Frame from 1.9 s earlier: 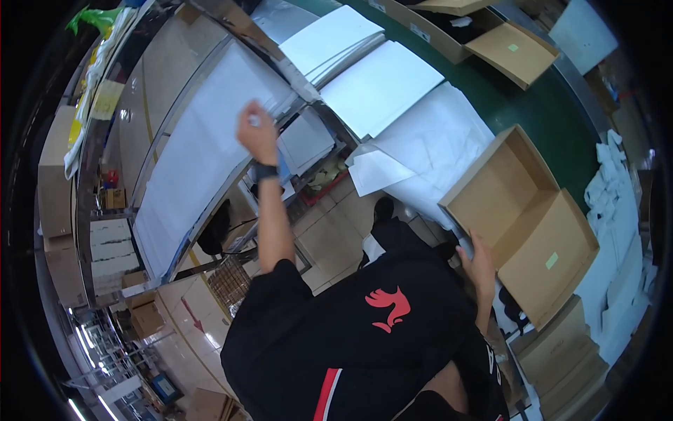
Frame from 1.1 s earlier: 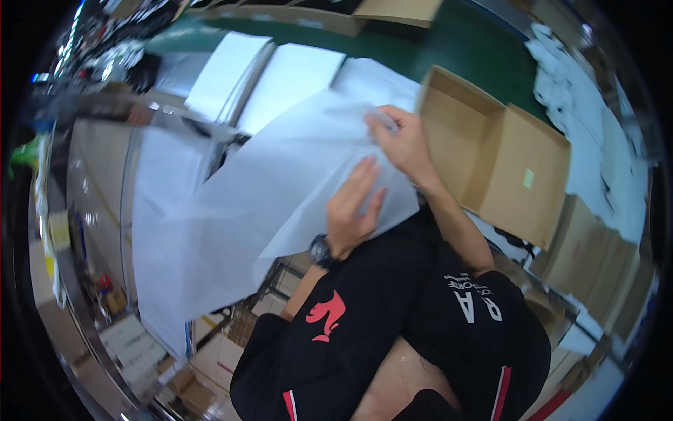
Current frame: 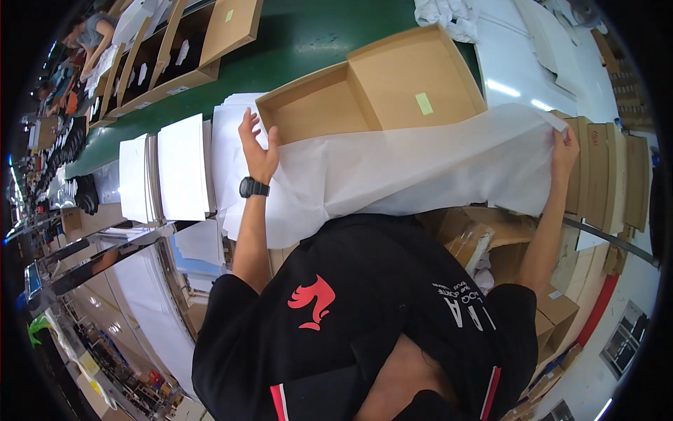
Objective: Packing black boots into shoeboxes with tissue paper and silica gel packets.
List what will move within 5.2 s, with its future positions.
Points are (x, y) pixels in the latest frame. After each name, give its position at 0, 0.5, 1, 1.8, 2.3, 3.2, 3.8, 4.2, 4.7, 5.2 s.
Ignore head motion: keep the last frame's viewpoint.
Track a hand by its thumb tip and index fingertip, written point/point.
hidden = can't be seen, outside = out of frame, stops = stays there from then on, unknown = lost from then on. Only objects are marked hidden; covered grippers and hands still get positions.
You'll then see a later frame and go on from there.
brown cardboard shoebox: (363, 100) (362, 113) (362, 113) (362, 113) (359, 120) (354, 124) stops
long translucent tissue paper sheet: (394, 174) (379, 136) (374, 119) (375, 104) (365, 115) (267, 173) (354, 136) (346, 131) (347, 135) (333, 144)
black ankle boot: hidden (446, 180) (446, 180) (446, 180) (451, 172) (387, 188) (299, 119) (294, 123) stops
crumpled white paper wad: hidden hidden hidden hidden hidden hidden hidden hidden (470, 29) (445, 39)
left hand: (274, 125)/(247, 107) (219, 133)/(219, 127) (287, 118)/(259, 112) (342, 167)/(327, 123) (291, 148)/(271, 122) (353, 231)/(332, 167) (244, 159)/(237, 159) (205, 169)/(207, 165) (198, 184)/(189, 171) (194, 199)/(187, 194)
right hand: (556, 125)/(556, 118) (538, 55)/(540, 49) (495, 30)/(499, 32) (354, 135)/(336, 109) (454, 168)/(481, 149) (391, 244)/(420, 190) (282, 130)/(302, 120) (294, 164)/(309, 157) (446, 28)/(455, 25) (456, 35)/(467, 33)

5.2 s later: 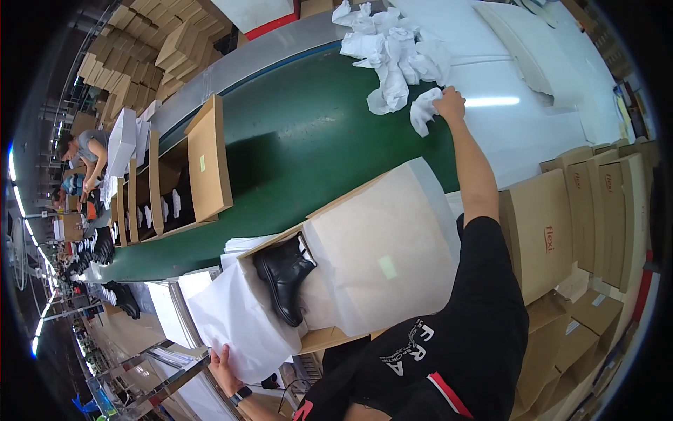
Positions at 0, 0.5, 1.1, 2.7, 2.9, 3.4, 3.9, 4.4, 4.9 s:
long translucent tissue paper sheet: (336, 268) (341, 278) (331, 288) (325, 301) (331, 276) (345, 280) (359, 268) (362, 266) (374, 256)
crumpled white paper wad: (425, 109) (436, 197) (331, 377) (310, 332) (314, 321) (330, 322) hidden hidden hidden
white paper divider sheet: (193, 286) (193, 286) (193, 286) (193, 286) (193, 286) (193, 286) (193, 286) (193, 286) (216, 299)
left hand: (225, 348)/(218, 340) (213, 335)/(206, 324) (220, 336)/(214, 324) (220, 331)/(217, 316) (254, 323)/(240, 314) (298, 335)/(281, 320) (349, 288)/(338, 260) (314, 281)/(307, 266) (215, 316)/(194, 313)
right hand: (434, 101)/(446, 92) (461, 167)/(451, 148) (344, 391)/(333, 368) (317, 331)/(304, 316) (328, 323)/(311, 310) (332, 332)/(332, 314) (315, 347)/(320, 332) (427, 322)/(434, 316) (477, 265)/(489, 259)

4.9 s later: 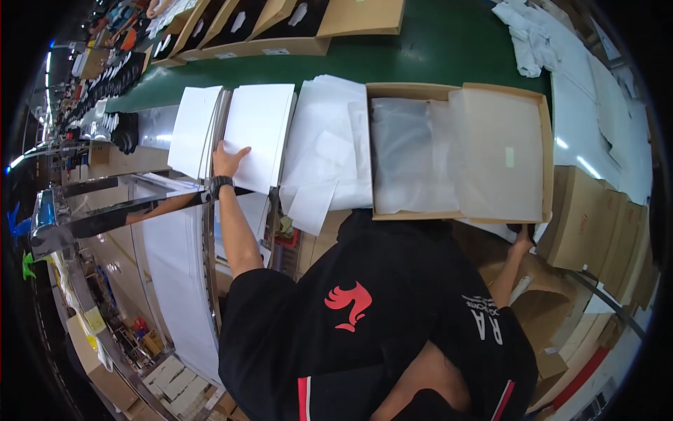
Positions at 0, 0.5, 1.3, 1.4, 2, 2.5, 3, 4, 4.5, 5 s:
long translucent tissue paper sheet: (452, 156) (452, 156) (452, 156) (452, 156) (452, 156) (490, 152) (483, 147) (468, 137) (489, 156) (501, 156)
black ankle boot: (522, 228) (572, 267) (589, 191) (577, 181) (429, 164) (447, 170) (445, 165) (444, 184) (441, 157) (443, 158)
white paper divider sheet: (258, 135) (242, 130) (419, 152) (421, 151) (422, 128) stops
left hand: (250, 149)/(223, 140) (215, 139)/(210, 143) (397, 153)/(387, 154) (400, 154)/(390, 154) (391, 176)/(394, 159) (432, 183)/(429, 154) (448, 170)/(433, 139) (448, 176)/(447, 147) (493, 194)/(501, 170) (465, 184)/(476, 175)
right hand: (524, 220)/(530, 224) (561, 275)/(568, 284) (586, 243)/(578, 188) (576, 237)/(561, 179) (417, 206)/(436, 165) (461, 172)/(477, 151) unknown

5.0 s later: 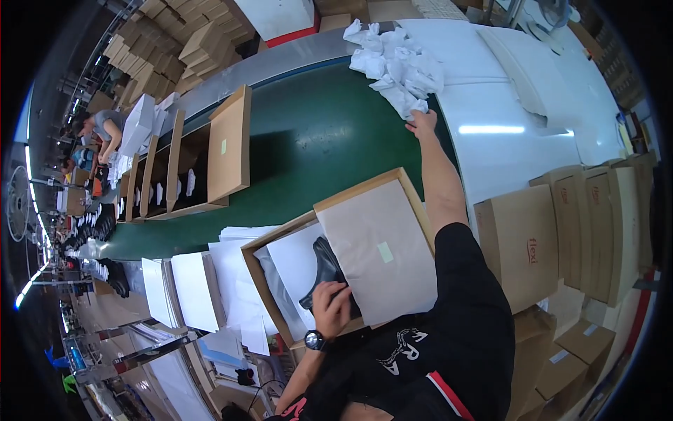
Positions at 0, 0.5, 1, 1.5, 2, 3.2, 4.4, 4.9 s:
brown cardboard shoebox: (336, 258) (336, 258) (336, 258) (336, 258) (336, 258) (359, 263) (361, 265) (352, 279)
long translucent tissue paper sheet: (370, 253) (370, 253) (370, 253) (370, 253) (370, 253) (389, 263) (315, 279) (318, 281)
black ankle boot: (326, 276) (335, 295) (335, 295) (335, 295) (335, 295) (335, 295) hidden hidden
crumpled white paper wad: (404, 101) (381, 188) (336, 265) (294, 310) (329, 296) (339, 219) hidden hidden
left hand: (345, 297)/(349, 289) (360, 235)/(353, 211) (320, 285)/(318, 256) (241, 295)/(270, 306) (282, 288)/(318, 292) (290, 286)/(276, 269) (278, 280)/(277, 266) (324, 296)/(303, 278)
right hand: (410, 107)/(427, 110) (442, 189)/(430, 177) (332, 324)/(322, 315) (277, 337)/(277, 325) (314, 308)/(323, 283) (393, 257)/(412, 242) (271, 269)/(275, 246) (290, 249)/(287, 236)

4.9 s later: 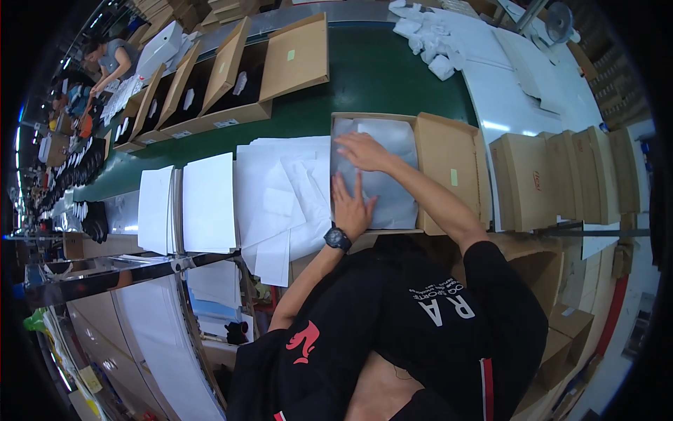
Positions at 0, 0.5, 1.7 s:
brown cardboard shoebox: (408, 174) (412, 177) (372, 172)
left hand: (374, 197)/(360, 172) (350, 203)/(331, 180) (335, 168)/(340, 169)
right hand: (342, 150)/(338, 141) (483, 209)/(489, 210) (414, 189)/(403, 187)

